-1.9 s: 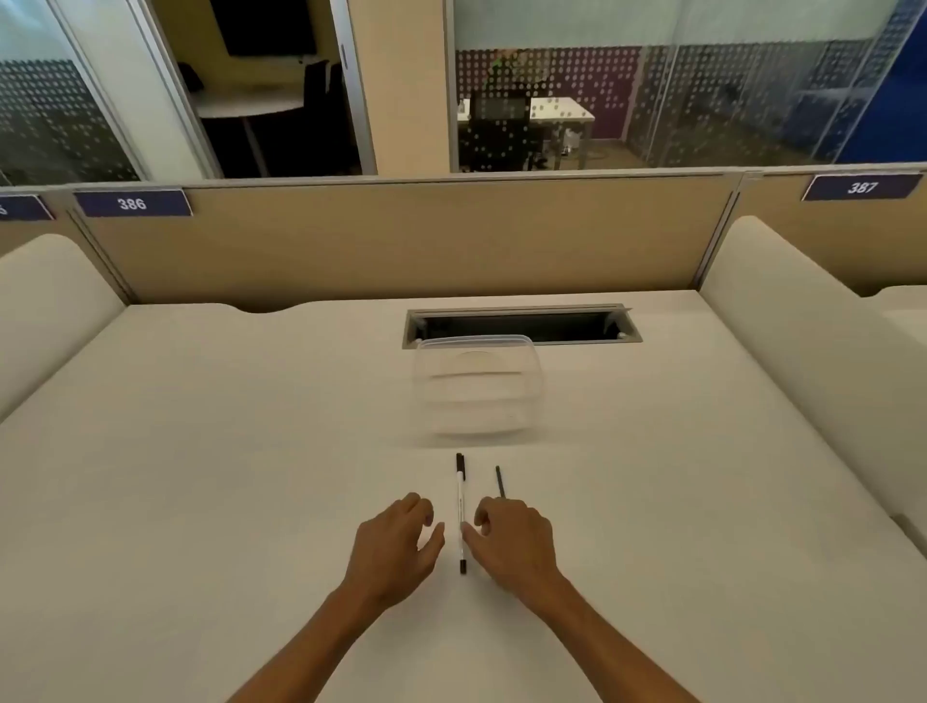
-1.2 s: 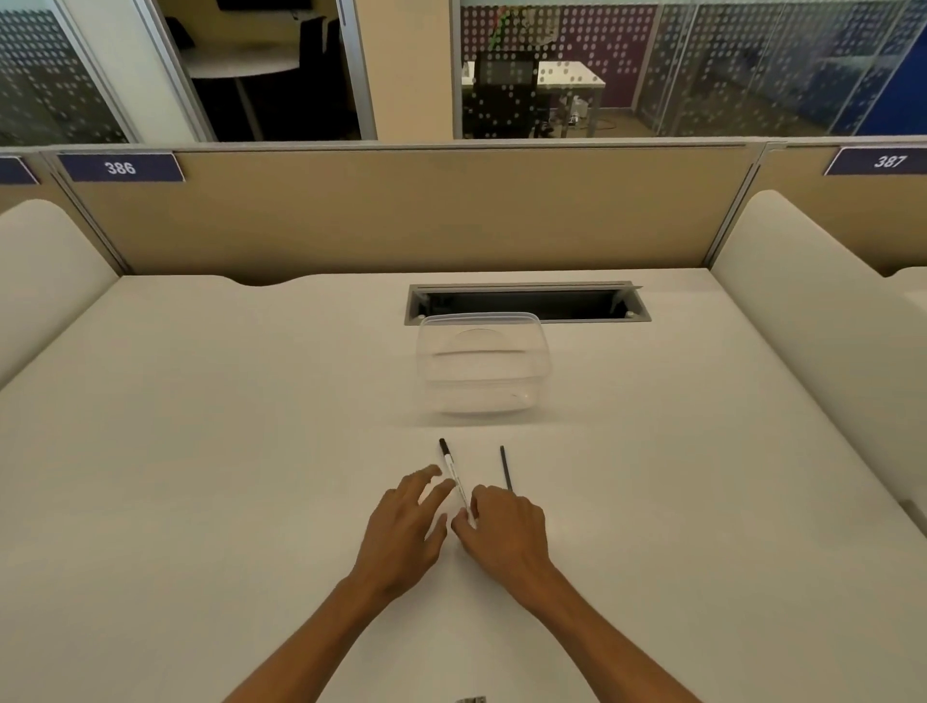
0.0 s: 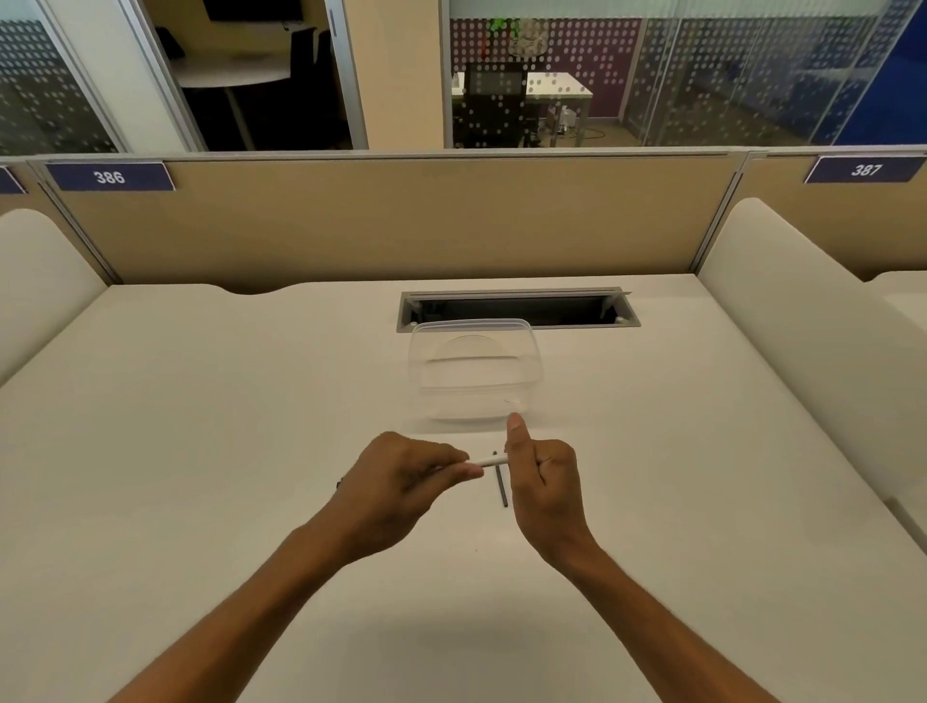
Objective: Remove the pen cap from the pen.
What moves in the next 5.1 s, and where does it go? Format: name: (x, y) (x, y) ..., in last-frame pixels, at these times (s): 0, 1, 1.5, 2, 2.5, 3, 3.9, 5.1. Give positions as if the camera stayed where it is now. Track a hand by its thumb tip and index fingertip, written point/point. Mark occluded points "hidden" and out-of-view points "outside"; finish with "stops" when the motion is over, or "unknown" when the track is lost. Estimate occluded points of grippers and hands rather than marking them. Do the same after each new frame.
white pen with black cap: (432, 470) (428, 447) (412, 425) (436, 434) (417, 411) (424, 411) (416, 422) (409, 427)
left hand: (479, 464)/(467, 482) (479, 445)/(475, 452) (457, 440)/(443, 427) (475, 430)/(470, 455) (463, 430)/(451, 419) (477, 420)/(469, 419) (481, 448)/(484, 416) (490, 431)/(510, 401)
right hand: (514, 417)/(534, 488) (515, 391)/(527, 465) (499, 380)/(501, 444) (507, 385)/(517, 446) (502, 372)/(508, 437) (514, 366)/(522, 435) (502, 376)/(503, 439) (495, 374)/(515, 450)

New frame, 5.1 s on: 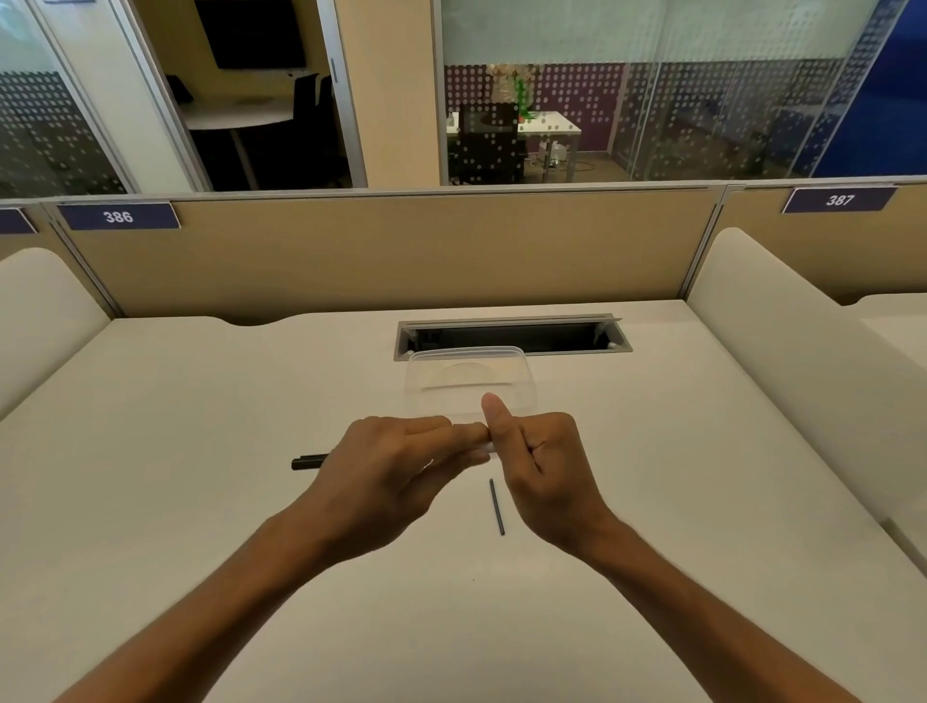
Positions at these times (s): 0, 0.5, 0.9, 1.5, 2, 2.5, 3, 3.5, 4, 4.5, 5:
white pen with black cap: (403, 454) (406, 450) (396, 451) (402, 468) (380, 442) (413, 456) (376, 430) (408, 452) (381, 432) (410, 469) (385, 457)
left hand: (481, 456)/(500, 427) (489, 455)/(504, 450) (488, 461)/(500, 434) (488, 466)/(513, 477) (460, 483)/(472, 450) (482, 464)/(500, 482) (464, 473)/(471, 446) (477, 459)/(497, 478) (452, 470)/(468, 438) (482, 477)/(494, 495) (464, 486)/(478, 453)
right hand: (486, 401)/(506, 475) (490, 403)/(499, 469) (487, 399)/(505, 474) (482, 416)/(501, 465) (484, 403)/(495, 474) (480, 426)/(496, 479) (487, 395)/(496, 469) (482, 423)/(498, 471) (488, 396)/(495, 460) (487, 441)/(508, 474) (483, 408)/(488, 476)

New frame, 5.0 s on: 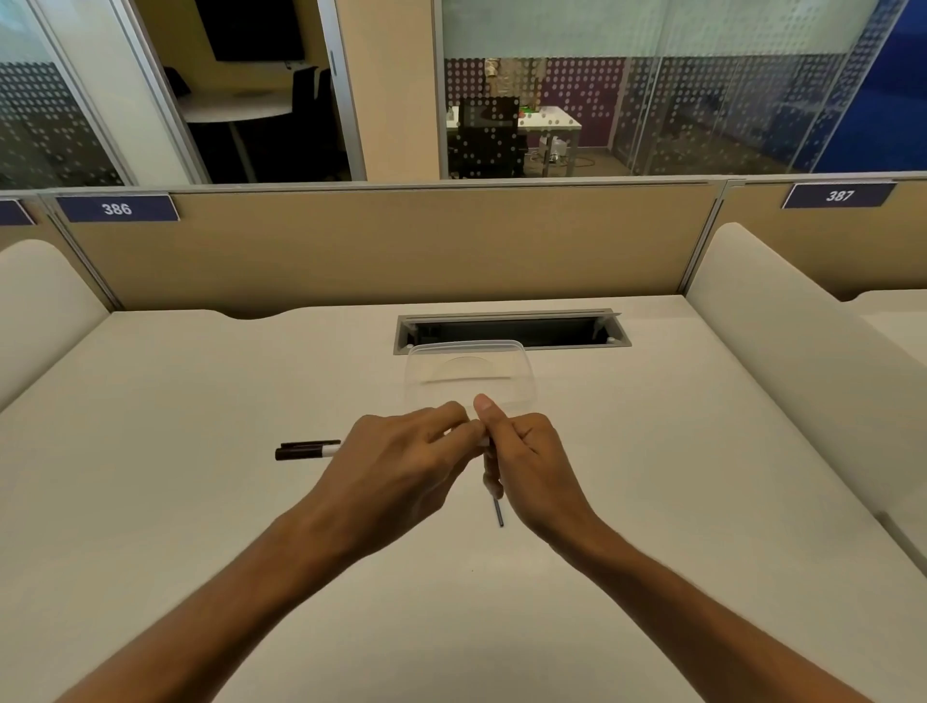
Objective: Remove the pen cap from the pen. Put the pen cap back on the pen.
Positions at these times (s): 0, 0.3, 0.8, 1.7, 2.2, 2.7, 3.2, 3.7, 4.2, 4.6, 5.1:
white pen with black cap: (385, 446) (389, 457) (387, 447) (373, 437) (371, 430) (370, 428) (372, 430) (378, 424) (375, 428) stops
left hand: (464, 475)/(478, 443) (488, 445)/(502, 434) (468, 437)/(496, 435) (455, 431)/(459, 442) (451, 432)/(464, 420) (452, 435)/(447, 431) (446, 428)/(447, 431) (445, 431)/(459, 419) (441, 431)/(455, 420) stops
right hand: (483, 399)/(488, 466) (487, 391)/(485, 476) (495, 388)/(486, 447) (494, 402)/(486, 407) (488, 410)/(474, 433) (491, 398)/(484, 437) (481, 422)/(473, 423) (499, 394)/(484, 434) (485, 421)/(474, 413) (499, 392)/(485, 435) (479, 431)/(474, 421)

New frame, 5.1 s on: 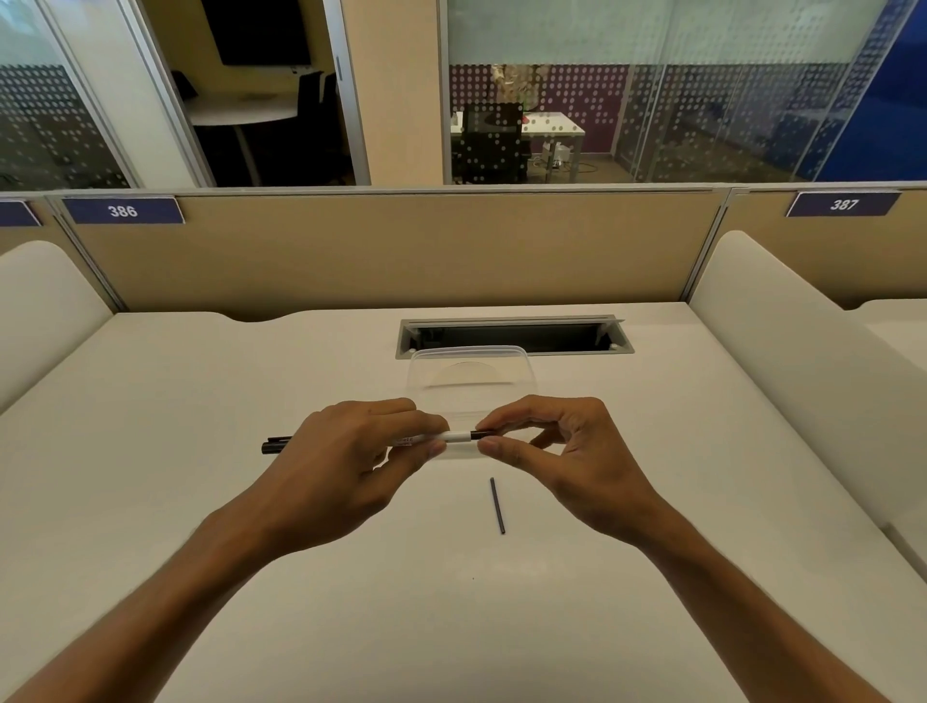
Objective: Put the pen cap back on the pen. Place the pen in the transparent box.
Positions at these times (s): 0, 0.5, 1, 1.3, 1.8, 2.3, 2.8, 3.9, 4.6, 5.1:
white pen with black cap: (375, 441) (375, 438) (375, 434) (377, 437) (375, 436) (375, 439) (356, 447) (344, 479) (356, 478) (385, 484)
short black pen end cap: (484, 433) (483, 434) (485, 430) (485, 433) (482, 433) (482, 437) (479, 443) (458, 505) stops
left hand: (443, 444)/(455, 431) (444, 445)/(459, 429) (443, 442)/(457, 427) (446, 445)/(460, 429) (445, 440)/(457, 429) (441, 446)/(455, 435) (412, 452)/(422, 448) (401, 472)/(409, 471) (406, 476)/(413, 476) (396, 482)/(403, 484)
right hand: (483, 439)/(478, 429) (492, 413)/(478, 456) (480, 432)/(477, 424) (495, 415)/(480, 450) (489, 422)/(481, 430) (492, 427)/(478, 439) (498, 449)/(495, 439) (458, 512)/(464, 518) (427, 471)/(424, 469) (420, 492)/(413, 477)

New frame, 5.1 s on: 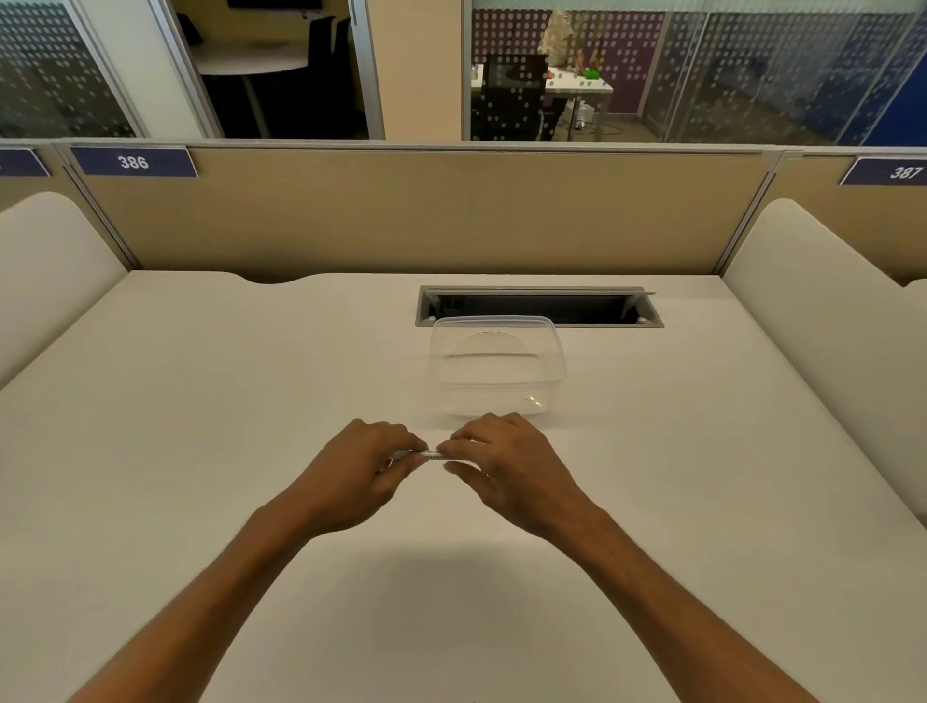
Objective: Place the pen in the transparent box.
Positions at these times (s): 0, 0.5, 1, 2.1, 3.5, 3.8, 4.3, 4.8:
white pen with black cap: (413, 455) (460, 444) (454, 443) (435, 421) (420, 503) (401, 510) (389, 511) (406, 483)
thin blue ink refill: hidden hidden hidden (433, 495) (443, 472) (439, 478) (443, 467) (460, 342)
left hand: (425, 453)/(431, 455) (386, 487)/(369, 447) (377, 521)/(361, 473) (377, 520)/(363, 474) (414, 510)/(420, 493) (396, 513)/(399, 512) (382, 512)/(387, 508) (399, 489)/(407, 480)
right hand: (449, 464)/(442, 449) (462, 463)/(462, 461) (441, 464)/(448, 461) (430, 440)/(437, 434) (426, 512)/(431, 502) (444, 455)/(449, 467) (446, 461)/(458, 463) (470, 345)/(478, 338)

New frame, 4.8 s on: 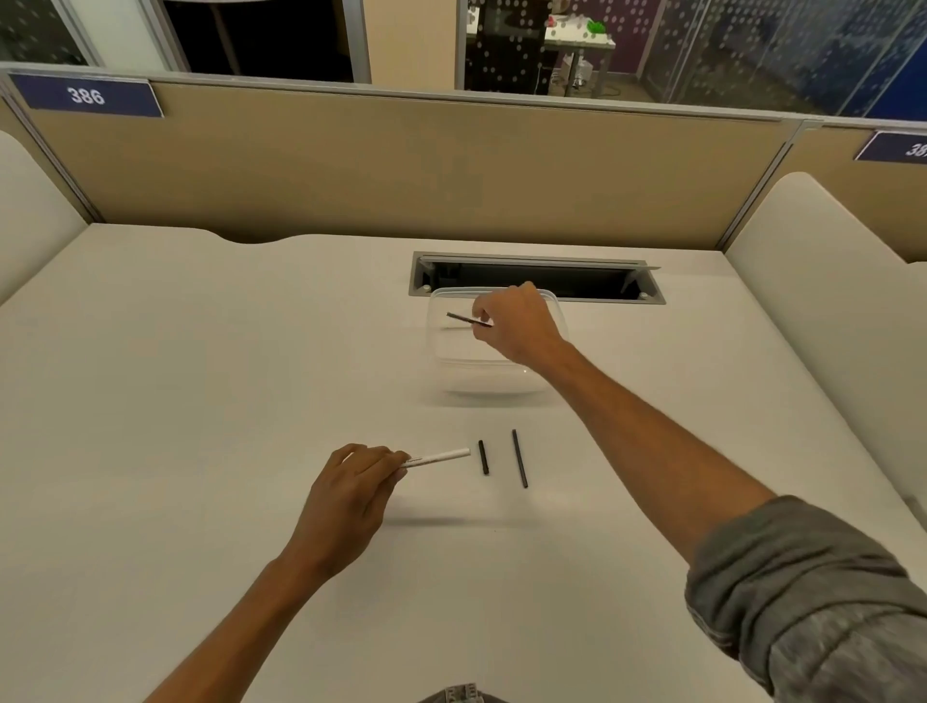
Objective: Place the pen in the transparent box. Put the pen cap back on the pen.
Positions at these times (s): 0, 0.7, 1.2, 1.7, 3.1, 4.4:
short black pen end cap: (484, 457) (484, 457) (484, 457) (484, 457) (484, 457) (492, 431)
thin blue ink refill: (472, 320) (498, 355) stops
left hand: (397, 472)/(404, 462) (381, 466)/(396, 444) (391, 462)/(402, 459) (407, 461)/(412, 465) (427, 468)/(426, 471) (409, 460)/(408, 466)
right hand: (471, 319)/(479, 312) (513, 441)/(524, 443) (518, 443)/(521, 451) (517, 436)/(511, 435) (502, 445)/(509, 434) (499, 440)/(500, 442)

